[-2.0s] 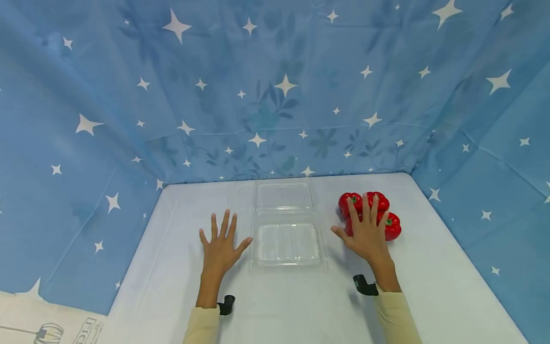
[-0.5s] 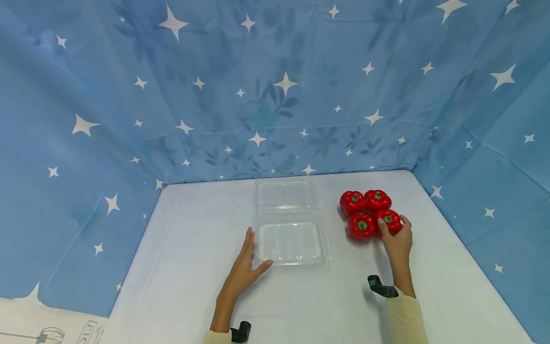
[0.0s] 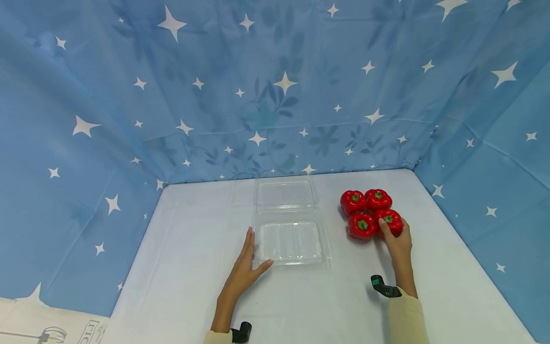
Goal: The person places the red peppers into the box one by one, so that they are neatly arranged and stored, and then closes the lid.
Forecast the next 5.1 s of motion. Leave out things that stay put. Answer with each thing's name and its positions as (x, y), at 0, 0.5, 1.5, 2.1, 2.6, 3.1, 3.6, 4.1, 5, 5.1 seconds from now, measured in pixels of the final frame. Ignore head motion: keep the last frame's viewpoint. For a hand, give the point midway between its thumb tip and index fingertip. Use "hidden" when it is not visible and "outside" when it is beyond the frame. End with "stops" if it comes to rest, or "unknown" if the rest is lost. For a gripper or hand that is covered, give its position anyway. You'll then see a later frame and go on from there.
red bell pepper: (389, 223) (395, 223) (414, 216) (391, 207) (354, 205) (337, 212) (331, 214) (322, 217) (310, 218) (306, 218)
right hand: (399, 219) (409, 222) (432, 211) (399, 204) (361, 206) (346, 206) (337, 208) (330, 214) (318, 214) (313, 216)

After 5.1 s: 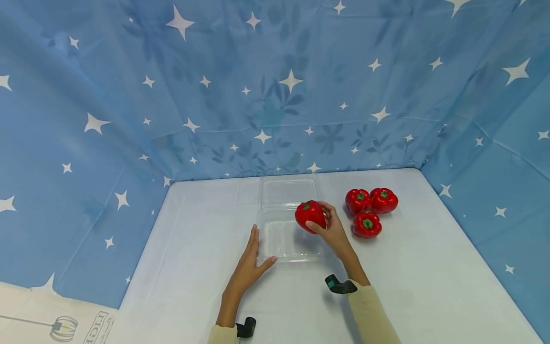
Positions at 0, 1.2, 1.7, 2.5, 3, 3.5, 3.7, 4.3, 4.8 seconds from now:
red bell pepper: (310, 216) (288, 223) (288, 222) (280, 222) stops
right hand: (318, 214) (294, 218) (295, 220) (288, 221) (289, 220) (290, 220) (291, 220) (296, 220) (303, 215)

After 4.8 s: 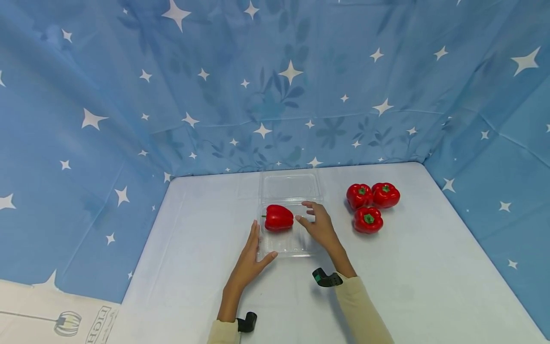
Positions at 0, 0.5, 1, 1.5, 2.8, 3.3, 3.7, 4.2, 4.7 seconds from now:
right hand: (304, 211) (324, 196) (355, 198) (374, 210) (374, 221) (374, 221) (373, 220) (370, 220) (365, 210)

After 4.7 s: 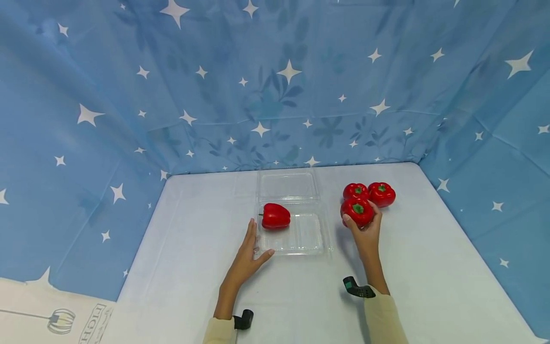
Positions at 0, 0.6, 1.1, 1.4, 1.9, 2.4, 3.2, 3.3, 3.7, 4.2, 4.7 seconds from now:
red bell pepper: (358, 212) (345, 206) (332, 204) (325, 205) (314, 210) (311, 212) (309, 217) stops
right hand: (362, 209) (352, 203) (339, 203) (331, 204) (318, 210) (314, 212) (312, 217) stops

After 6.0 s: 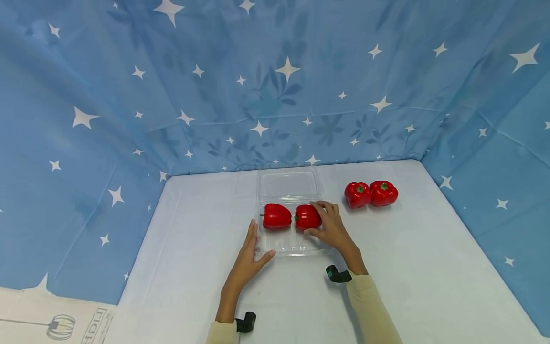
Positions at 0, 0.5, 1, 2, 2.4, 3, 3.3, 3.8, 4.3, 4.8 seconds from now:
red bell pepper: (383, 193) (383, 193) (383, 193) (383, 193) (383, 193) (384, 194) (386, 196) (390, 197) (394, 198) (398, 200)
right hand: (312, 218) (312, 216) (317, 212) (366, 192) (392, 196) (389, 198) (391, 199) (400, 198) (403, 198) (406, 196)

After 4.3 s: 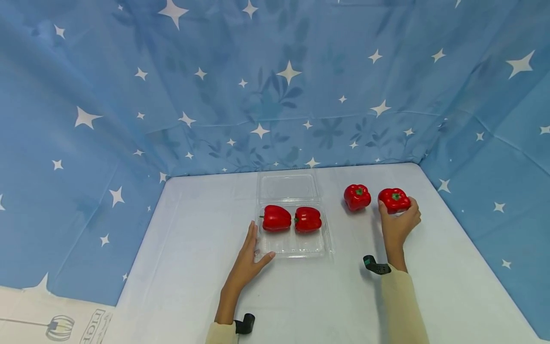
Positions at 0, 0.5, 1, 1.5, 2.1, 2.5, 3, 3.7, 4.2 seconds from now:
red bell pepper: (394, 201) (397, 202) (388, 205) (377, 206) (356, 205) (345, 206) (323, 213) (291, 233) (281, 238)
right hand: (402, 200) (405, 199) (394, 201) (381, 203) (362, 201) (351, 203) (328, 212) (294, 234) (283, 238)

